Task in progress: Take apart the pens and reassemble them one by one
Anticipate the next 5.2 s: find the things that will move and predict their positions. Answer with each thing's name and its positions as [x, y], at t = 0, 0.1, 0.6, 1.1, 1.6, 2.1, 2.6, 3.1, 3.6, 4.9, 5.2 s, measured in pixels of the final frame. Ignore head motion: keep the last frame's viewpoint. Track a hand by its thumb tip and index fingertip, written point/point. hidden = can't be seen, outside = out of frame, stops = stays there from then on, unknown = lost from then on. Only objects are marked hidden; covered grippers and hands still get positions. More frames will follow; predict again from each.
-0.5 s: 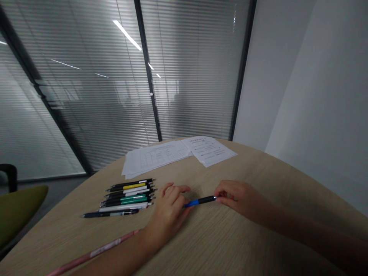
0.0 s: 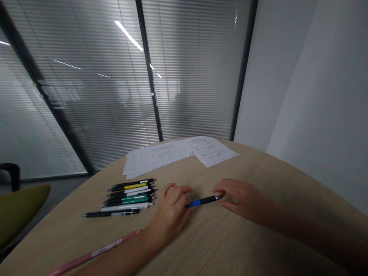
blue pen with black grip: [199, 202] [199, 202] [199, 203] [199, 205] [199, 205] [199, 205] [200, 206] [199, 205] [199, 206] [244, 184] [253, 184]
left hand: [191, 204]/[191, 207] [191, 204]/[191, 207] [190, 205]/[192, 207] [189, 206]/[192, 208] [189, 205]/[192, 208] [190, 205]/[192, 208] [191, 207]/[192, 211] [190, 206]/[192, 209] [188, 205]/[192, 210] [191, 207]/[193, 186] [195, 215]/[193, 193]
right hand: [221, 200]/[215, 197] [221, 198]/[218, 201] [220, 202]/[217, 198] [219, 207]/[221, 206] [219, 206]/[221, 205] [218, 212]/[221, 205] [219, 199]/[226, 208] [219, 203]/[222, 205] [219, 203]/[225, 215] [236, 163]/[229, 157] [245, 153]/[248, 162]

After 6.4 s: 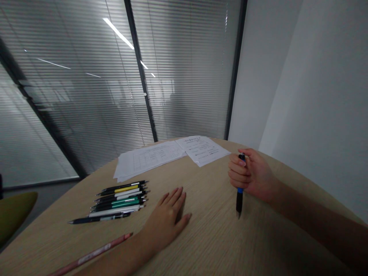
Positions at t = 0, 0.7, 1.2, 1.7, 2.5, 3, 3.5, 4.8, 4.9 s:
blue pen with black grip: [240, 186] [240, 183] [239, 171] [247, 164] [252, 159] [244, 155] hidden [261, 158] [261, 158]
right hand: [235, 150]/[246, 167] [237, 148]/[246, 163] [229, 166]/[224, 158] unknown

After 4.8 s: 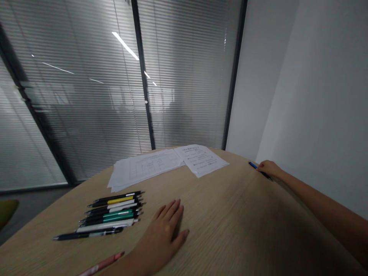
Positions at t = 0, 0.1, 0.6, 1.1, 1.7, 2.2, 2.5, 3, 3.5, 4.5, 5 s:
yellow pen with black grip: [116, 201] [116, 201] [116, 201] [116, 201] [116, 201] [116, 201] [116, 201] [115, 204] [156, 180] [192, 191] [174, 234]
silver pen tip cone: hidden hidden hidden hidden hidden hidden hidden hidden [134, 179] [166, 203] [176, 271]
left hand: [185, 231]/[184, 207] [185, 231]/[184, 207] [185, 232]/[184, 207] [186, 234]/[185, 208] [186, 233]/[186, 218] [188, 234]/[188, 219] [189, 235]/[189, 216] [189, 236]/[189, 217] [188, 234]/[186, 209] [172, 199]/[185, 203] [177, 198]/[186, 208]
right hand: [257, 169]/[260, 172] [256, 169]/[258, 172] [254, 167]/[259, 171] [240, 156]/[238, 154] [144, 212]/[142, 213] [147, 195]/[145, 196] [145, 193]/[143, 193] [141, 197]/[142, 196] [184, 180]/[184, 182] [216, 177]/[216, 184] [173, 189]/[174, 191]

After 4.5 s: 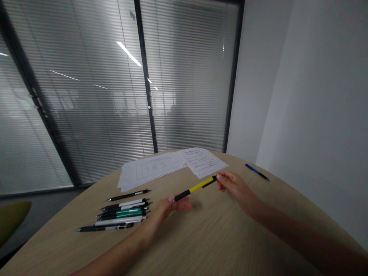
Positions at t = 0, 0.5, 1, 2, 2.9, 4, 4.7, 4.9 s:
yellow pen with black grip: [194, 189] [181, 222] [162, 218] [160, 216] [158, 210] [192, 206] [197, 209] [199, 210]
silver pen tip cone: [172, 200] [182, 254] [166, 247] [165, 247] [166, 238] [216, 205] [220, 204] hidden
left hand: [177, 196]/[189, 200] [182, 195]/[190, 203] [164, 178]/[155, 205] [159, 178]/[150, 200] [156, 179]/[147, 197] [187, 208]/[184, 206] [185, 218]/[188, 212] [185, 219]/[189, 211]
right hand: [216, 177]/[216, 183] [178, 187]/[179, 189] [219, 191]/[215, 187] [226, 192]/[224, 184] [226, 193]/[224, 184] unknown

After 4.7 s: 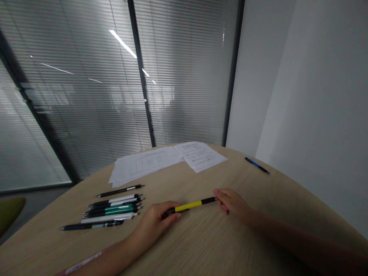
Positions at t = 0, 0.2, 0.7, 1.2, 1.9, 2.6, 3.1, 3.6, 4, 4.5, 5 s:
left hand: [179, 214]/[183, 208] [179, 216]/[184, 207] [181, 220]/[188, 213] [177, 217]/[183, 209] [180, 220]/[180, 214] [176, 202]/[172, 221] [178, 203]/[173, 219] [178, 202]/[173, 217] [177, 203]/[172, 220] stops
right hand: [211, 190]/[220, 205] [212, 190]/[222, 207] [214, 191]/[223, 207] [212, 190]/[218, 205] [212, 191]/[221, 206] [213, 196]/[217, 208] [212, 195]/[217, 210] [212, 195]/[217, 209] [212, 195]/[219, 210] [211, 195]/[213, 205] [212, 194]/[212, 203]

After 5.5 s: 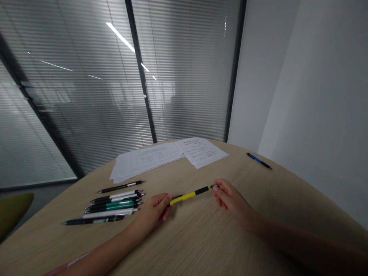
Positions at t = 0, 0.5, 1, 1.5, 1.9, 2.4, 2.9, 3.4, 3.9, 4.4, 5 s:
yellow pen with black grip: [187, 196] [184, 192] [189, 200] [199, 217] [199, 221] stops
thin black ink refill: [210, 187] [216, 176] [221, 170] [212, 179] [203, 194] [199, 199] [189, 189] [190, 196] stops
silver pen tip cone: [214, 186] [227, 172] [233, 168] [223, 175] [216, 185] [214, 189] [219, 180] [219, 179] [207, 205] [207, 204] [219, 191]
small metal pen spring: hidden hidden hidden hidden hidden hidden [213, 181] [214, 181] [200, 208] [192, 207] [183, 206]
left hand: [176, 195]/[172, 210] [172, 192]/[172, 207] [175, 200]/[169, 219] [183, 221]/[184, 222] [181, 215]/[184, 212] [180, 211]/[183, 213] [173, 199]/[174, 206] [172, 202]/[176, 202] [186, 219]/[188, 210] [182, 216]/[185, 220] [176, 209]/[179, 209]
right hand: [214, 188]/[212, 191] [228, 173]/[227, 177] [234, 168]/[233, 174] [224, 175]/[224, 180] [216, 186]/[217, 189] [212, 192]/[215, 194] [219, 181]/[219, 185] [219, 180]/[220, 184] [208, 207]/[207, 207] [210, 205]/[208, 208] [222, 191]/[221, 193]

